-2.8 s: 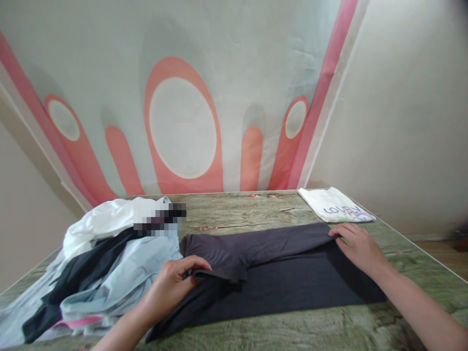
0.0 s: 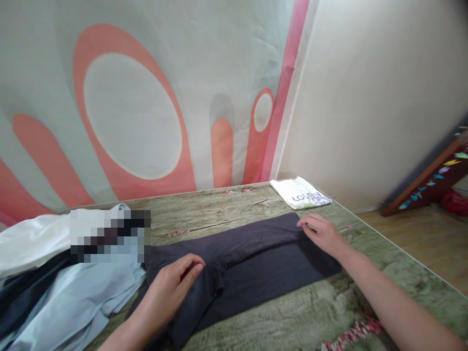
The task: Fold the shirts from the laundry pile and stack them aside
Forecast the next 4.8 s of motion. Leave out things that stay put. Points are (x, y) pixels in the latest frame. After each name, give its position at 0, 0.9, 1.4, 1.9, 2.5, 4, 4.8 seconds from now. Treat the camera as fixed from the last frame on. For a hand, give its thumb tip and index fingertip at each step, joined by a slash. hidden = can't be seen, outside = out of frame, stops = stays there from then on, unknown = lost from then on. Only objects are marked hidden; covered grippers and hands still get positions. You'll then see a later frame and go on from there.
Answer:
left hand: (203, 270)/(207, 272) (210, 278)/(212, 275) (216, 293)/(216, 295) (208, 277)/(213, 278) (210, 286)/(213, 280) (194, 311)/(195, 313) (149, 266)/(151, 259)
right hand: (306, 228)/(299, 229) (291, 231)/(291, 234) (340, 214)/(341, 209) (290, 232)/(289, 235) (334, 212)/(332, 213) (308, 237)/(306, 237) outside/(178, 347)

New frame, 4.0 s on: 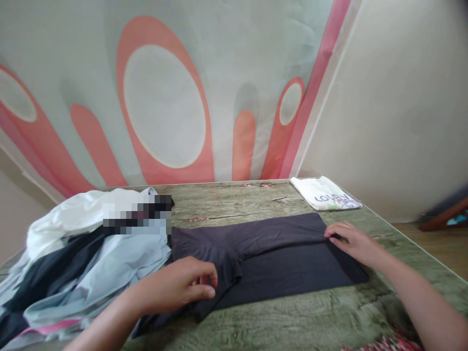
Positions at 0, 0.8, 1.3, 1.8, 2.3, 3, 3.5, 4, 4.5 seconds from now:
dark gray T-shirt: (263, 258) (258, 264) (256, 264) (253, 260) stops
left hand: (211, 291)/(212, 293) (170, 246)/(171, 240) (183, 269)/(195, 267) (182, 311)/(194, 299) (189, 301)/(190, 298) (187, 281)/(191, 282) (174, 291)/(197, 293) (188, 304)/(191, 303) (189, 287)/(183, 289)
right hand: (327, 237)/(324, 237) (196, 333)/(195, 320) (211, 288)/(199, 293) (230, 293)/(222, 286) (231, 293)/(233, 295) (239, 277)/(233, 278) (243, 273)/(234, 282) (237, 284)/(234, 283) (236, 280)/(237, 279)

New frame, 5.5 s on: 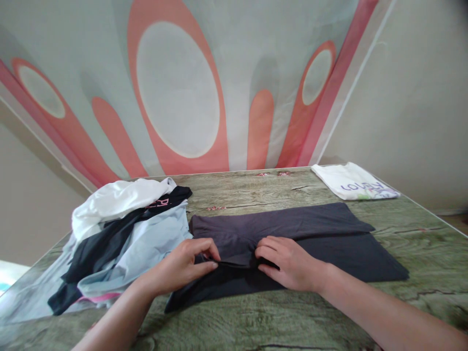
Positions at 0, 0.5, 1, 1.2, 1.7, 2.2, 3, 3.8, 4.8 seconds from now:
left hand: (215, 263)/(217, 263) (212, 263)/(222, 270) (213, 262)/(226, 267) (214, 263)/(225, 265) (215, 275)/(216, 274) (220, 253)/(223, 256) (225, 250)/(231, 247) (238, 281)/(253, 261) (213, 257)/(218, 261)
right hand: (262, 268)/(259, 263) (263, 265)/(259, 270) (264, 265)/(257, 269) (265, 264)/(257, 268) (268, 264)/(257, 266) (265, 264)/(264, 266) (266, 272)/(268, 273) (270, 258)/(270, 263) (256, 268)/(253, 268)

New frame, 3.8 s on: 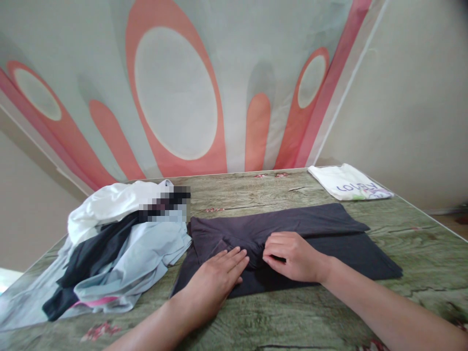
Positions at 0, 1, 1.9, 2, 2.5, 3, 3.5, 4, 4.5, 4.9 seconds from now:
dark gray T-shirt: (274, 248) (276, 248) (275, 248) (276, 249) (277, 249) (278, 249) (277, 249) (272, 253) (275, 246) (290, 241)
left hand: (237, 282)/(252, 262) (212, 259)/(217, 263) (214, 245)/(212, 249) (216, 246)/(213, 249) (220, 244)/(219, 245) (225, 254)/(231, 256) (224, 256)/(231, 254) (209, 228)/(216, 215) (210, 213)/(213, 213) (244, 185)/(241, 179)
right hand: (268, 259)/(268, 264) (254, 270)/(252, 269) (252, 267)/(252, 268) (254, 268)/(250, 268) (255, 272)/(249, 271) (256, 274)/(248, 272) (254, 278)/(252, 276) (303, 213)/(295, 209) (323, 215)/(324, 213) (340, 240)/(346, 243)

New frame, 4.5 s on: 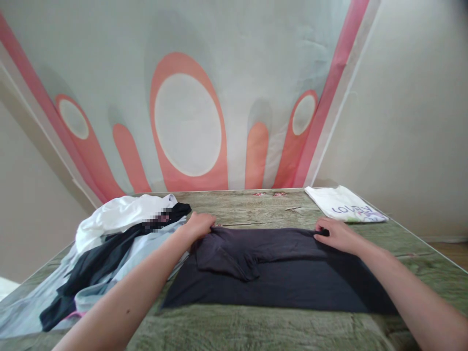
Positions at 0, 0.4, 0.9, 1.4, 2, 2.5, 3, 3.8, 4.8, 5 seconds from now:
dark gray T-shirt: (271, 266) (285, 262) (279, 268) (252, 272) (250, 272) (246, 271) (245, 273) (255, 271) stops
left hand: (209, 229)/(212, 228) (243, 202)/(240, 197) (279, 252)/(277, 229) (247, 254)/(253, 234) (243, 265)/(247, 242) (238, 262)/(242, 238) (240, 259)/(240, 240) (228, 272)/(241, 252) (202, 268)/(205, 260) (192, 252)/(194, 247)
right hand: (317, 236)/(318, 234) (334, 262)/(340, 265) (314, 252)/(310, 249) (269, 275)/(263, 268) (272, 249)/(262, 243) (273, 253)/(265, 249) (268, 233)/(260, 226) (330, 266)/(325, 258) (323, 236)/(325, 232) (325, 236)/(326, 230)

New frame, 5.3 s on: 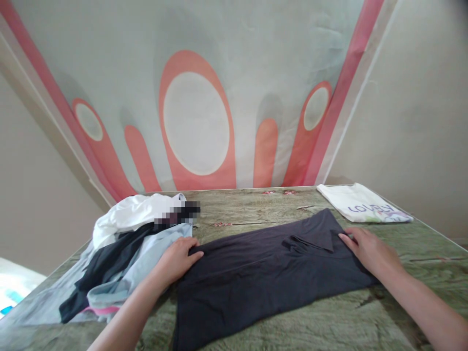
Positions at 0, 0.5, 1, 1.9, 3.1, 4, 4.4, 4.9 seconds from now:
dark gray T-shirt: (271, 270) (271, 261) (271, 258) (271, 257) (271, 257) (273, 252) stops
left hand: (201, 252)/(199, 251) (208, 231)/(212, 228) (216, 261)/(215, 259) (216, 262)/(212, 263) (217, 253)/(213, 252) (270, 313)/(284, 280) (274, 328)/(288, 283) (272, 331)/(288, 290)
right hand: (342, 236)/(345, 235) (354, 238)/(357, 241) (340, 233)/(339, 228) (338, 234)/(339, 232) (368, 244)/(361, 234) (372, 245)/(370, 240) (363, 236)/(363, 239) (355, 237)/(355, 239)

